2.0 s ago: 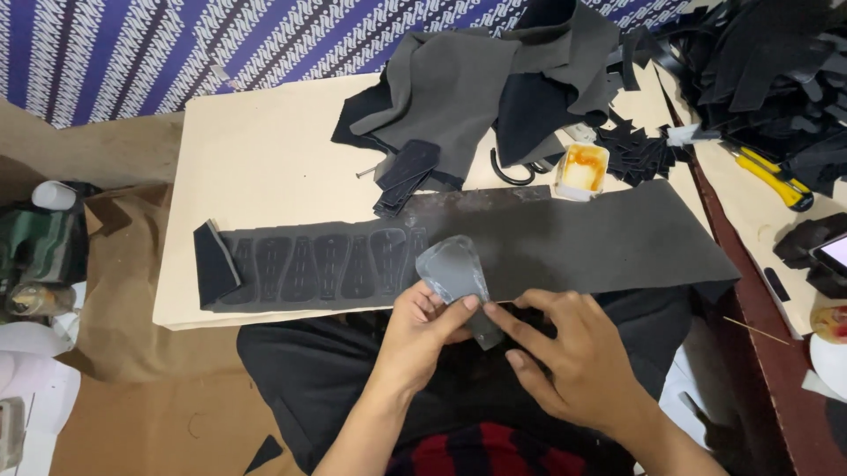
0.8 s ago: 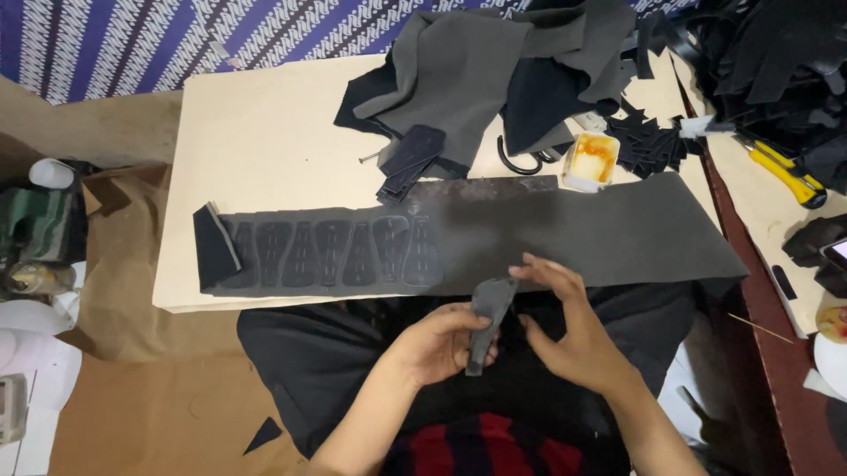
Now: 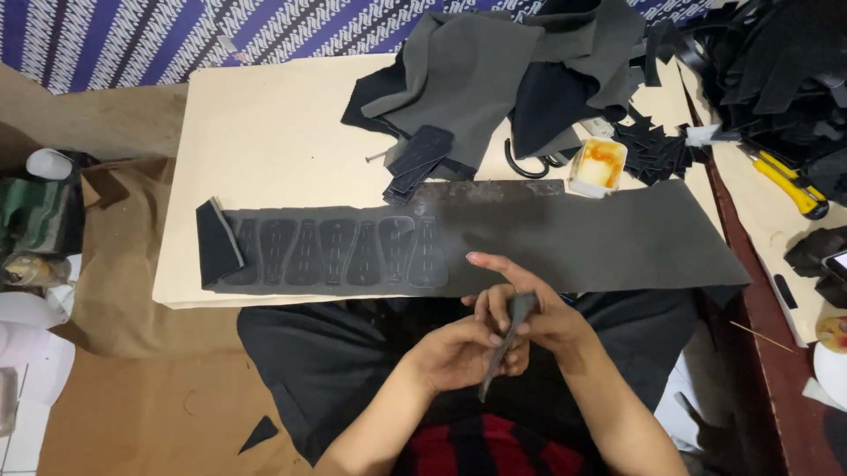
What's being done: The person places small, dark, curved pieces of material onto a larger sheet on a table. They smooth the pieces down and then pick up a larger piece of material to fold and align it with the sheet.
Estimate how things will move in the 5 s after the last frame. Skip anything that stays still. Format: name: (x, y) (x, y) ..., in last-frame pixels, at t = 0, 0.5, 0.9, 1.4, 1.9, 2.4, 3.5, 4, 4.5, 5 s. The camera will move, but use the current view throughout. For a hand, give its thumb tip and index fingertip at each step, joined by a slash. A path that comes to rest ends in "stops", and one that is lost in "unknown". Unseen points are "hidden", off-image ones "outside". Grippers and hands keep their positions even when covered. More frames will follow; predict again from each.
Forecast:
small dark curved piece: (510, 333) (485, 245) (457, 242) (456, 241) (453, 242) (455, 240) (461, 237) stops
left hand: (499, 342)/(520, 335) (423, 290)/(436, 278) (435, 307)/(442, 284) (438, 308)/(442, 283) (448, 313)/(458, 277) (451, 309)/(461, 279) (451, 306)/(461, 278) (449, 314)/(460, 281) (426, 298)/(435, 271) (446, 313)/(455, 284)
right hand: (516, 328)/(471, 256) (480, 236)/(485, 164) (459, 234)/(466, 179) (456, 237)/(463, 184) (452, 235)/(462, 181) (465, 219)/(463, 174) (425, 261)/(418, 208) (469, 207)/(450, 171) (478, 253)/(458, 209) (471, 313)/(469, 243)

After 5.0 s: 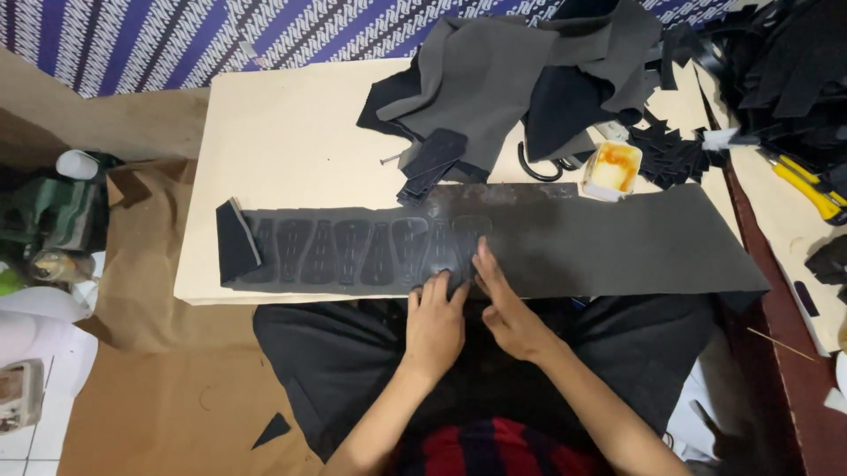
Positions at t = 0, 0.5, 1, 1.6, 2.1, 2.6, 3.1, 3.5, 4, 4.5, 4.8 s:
small dark curved piece: hidden hidden hidden hidden (433, 155) (455, 192) (519, 321) (505, 339) (506, 376) (502, 376) (523, 338)
left hand: (457, 315)/(466, 287) (481, 243)/(482, 214) (515, 254)/(484, 206) (519, 259)/(493, 214) (423, 172)/(405, 160) (455, 193)/(471, 178) (520, 267)/(521, 262) (516, 305)/(520, 305) (539, 338)/(551, 342) (533, 340)/(549, 336) (510, 296)/(509, 295)
right hand: (483, 315)/(481, 245) (482, 301)/(502, 248) (546, 282)/(575, 228) (581, 174)/(601, 175) (615, 177)/(624, 185) (615, 176)/(624, 187) (538, 292)/(605, 219) (551, 324)/(577, 281) (560, 325)/(538, 321) (570, 328)/(540, 328) (663, 340)/(646, 308)

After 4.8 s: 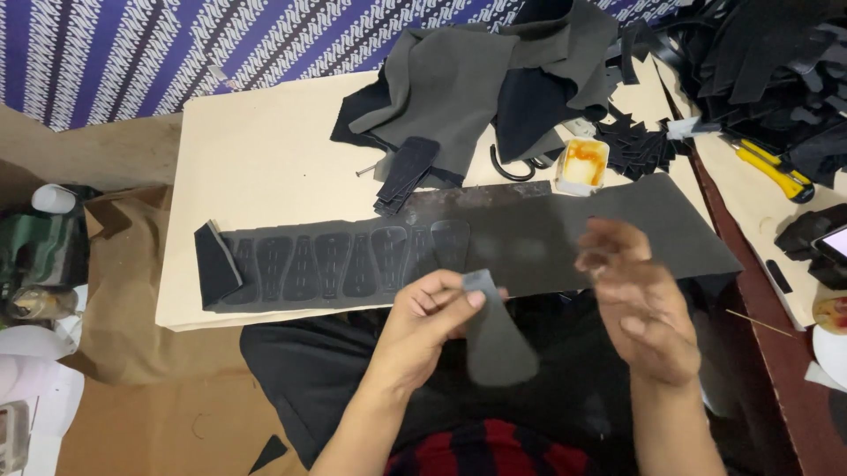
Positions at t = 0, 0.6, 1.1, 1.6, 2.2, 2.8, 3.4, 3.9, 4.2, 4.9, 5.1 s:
small dark curved piece: (496, 336) (507, 334) (506, 340) (497, 339) (492, 329) (490, 329) (478, 309) (470, 285) (465, 279) (511, 292) (487, 293)
left hand: (480, 296)/(480, 294) (503, 309)/(494, 315) (495, 301)/(498, 304) (493, 307)/(497, 317) (474, 287)/(485, 297) (491, 319)/(507, 308) (475, 295)/(487, 295) (460, 280)/(468, 264) (453, 275)/(459, 261) (489, 335)/(461, 308) (496, 313)/(502, 300)
right hand: (626, 326)/(606, 296) (521, 313)/(548, 254) (516, 307)/(541, 240) (515, 309)/(502, 284) (517, 336)/(505, 318) (520, 323)/(495, 299) (538, 342)/(511, 323) (525, 328)/(507, 301) (516, 340)/(490, 324) (538, 299)/(590, 231) (508, 303)/(552, 234)

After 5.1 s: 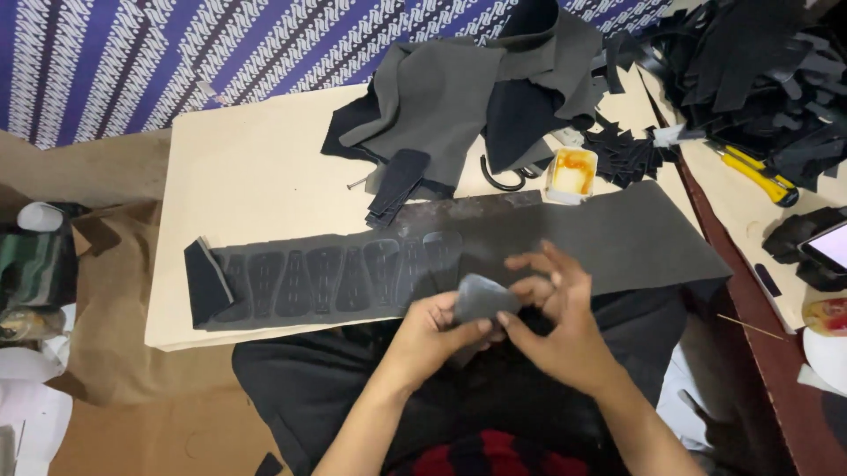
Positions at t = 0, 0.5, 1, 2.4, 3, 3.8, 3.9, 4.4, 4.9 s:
small dark curved piece: (482, 307) (469, 306) (465, 310) (475, 342) (462, 311) (462, 305) (464, 306) (446, 292) (451, 291)
left hand: (491, 327)/(496, 313) (486, 302)/(485, 293) (486, 304)/(487, 294) (483, 328)/(498, 312) (457, 296)/(465, 276) (470, 312)/(472, 295) (474, 315)/(478, 294) (452, 300)/(457, 282) (458, 299)/(461, 276)
right hand: (503, 316)/(544, 247) (546, 183)/(564, 181) (577, 179)/(584, 193) (546, 327)/(501, 312) (519, 368)/(503, 319) (512, 336)/(488, 316) (513, 328)/(490, 305) (524, 359)/(490, 340) (532, 359)/(502, 327)

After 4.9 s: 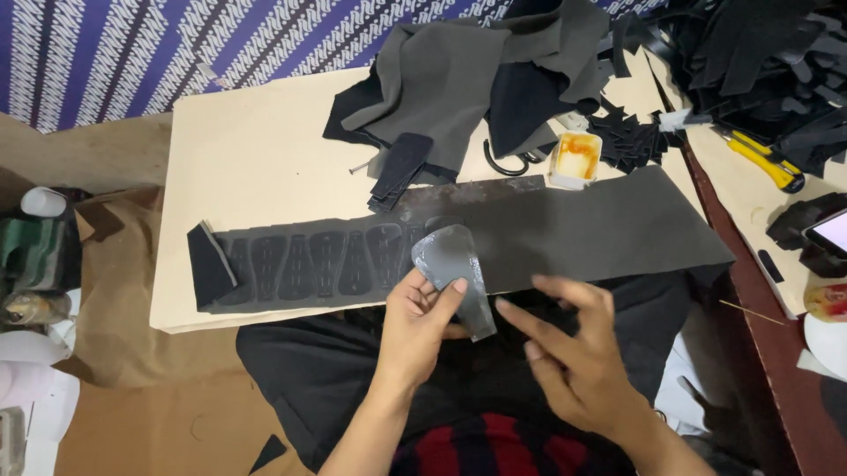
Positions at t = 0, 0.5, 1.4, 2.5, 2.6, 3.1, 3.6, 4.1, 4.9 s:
small dark curved piece: (455, 272) (463, 282) (494, 341) (482, 252) (482, 252) (478, 254) (477, 250) hidden hidden
left hand: (462, 280)/(465, 258) (467, 292)/(470, 282) (495, 331)/(499, 336) (448, 290)/(458, 271) (448, 291)/(458, 271) (473, 297)/(474, 275) (468, 302)/(474, 277) (461, 303)/(470, 286) (410, 271)/(411, 260)
right hand: (534, 339)/(506, 307) (595, 328)/(622, 286) (525, 336)/(485, 284) (490, 256)/(511, 218) (488, 256)/(508, 217) (491, 254)/(510, 212) (463, 296)/(476, 241) (433, 245)/(441, 194) (424, 269)/(442, 205)

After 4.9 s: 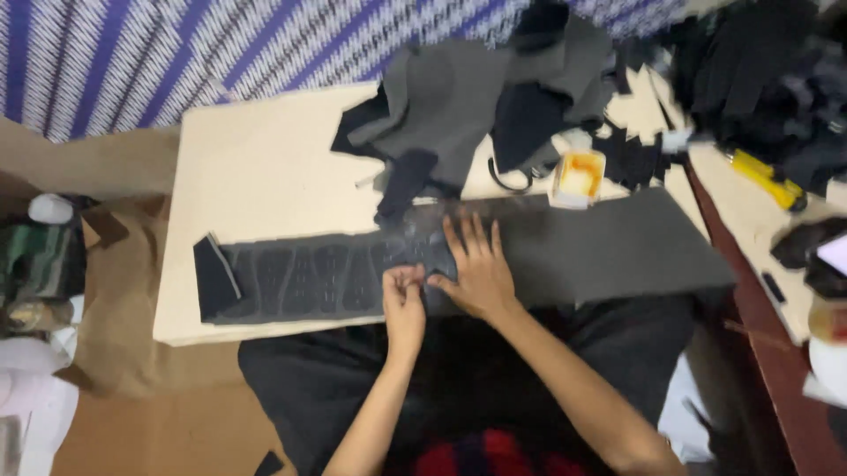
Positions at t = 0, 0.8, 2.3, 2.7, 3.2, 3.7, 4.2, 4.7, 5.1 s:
long dark grey sheet: (476, 267) (476, 267) (476, 267) (476, 267) (476, 267) (475, 247) (460, 262) (488, 269) (491, 261)
left hand: (412, 285)/(414, 274) (427, 270)/(436, 256) (281, 277)/(234, 277) (325, 275)/(309, 263) (376, 282)/(361, 258) (238, 284)/(224, 295) (200, 293)/(197, 293) (461, 304)/(453, 289) (363, 273)/(314, 269)
right hand: (426, 283)/(444, 219) (467, 252)/(480, 205) (616, 257)/(668, 221) (582, 272)/(622, 236) (502, 290)/(524, 246) (482, 294)/(498, 251) (490, 297)/(509, 256) (485, 297)/(509, 258) (473, 295)/(487, 256)

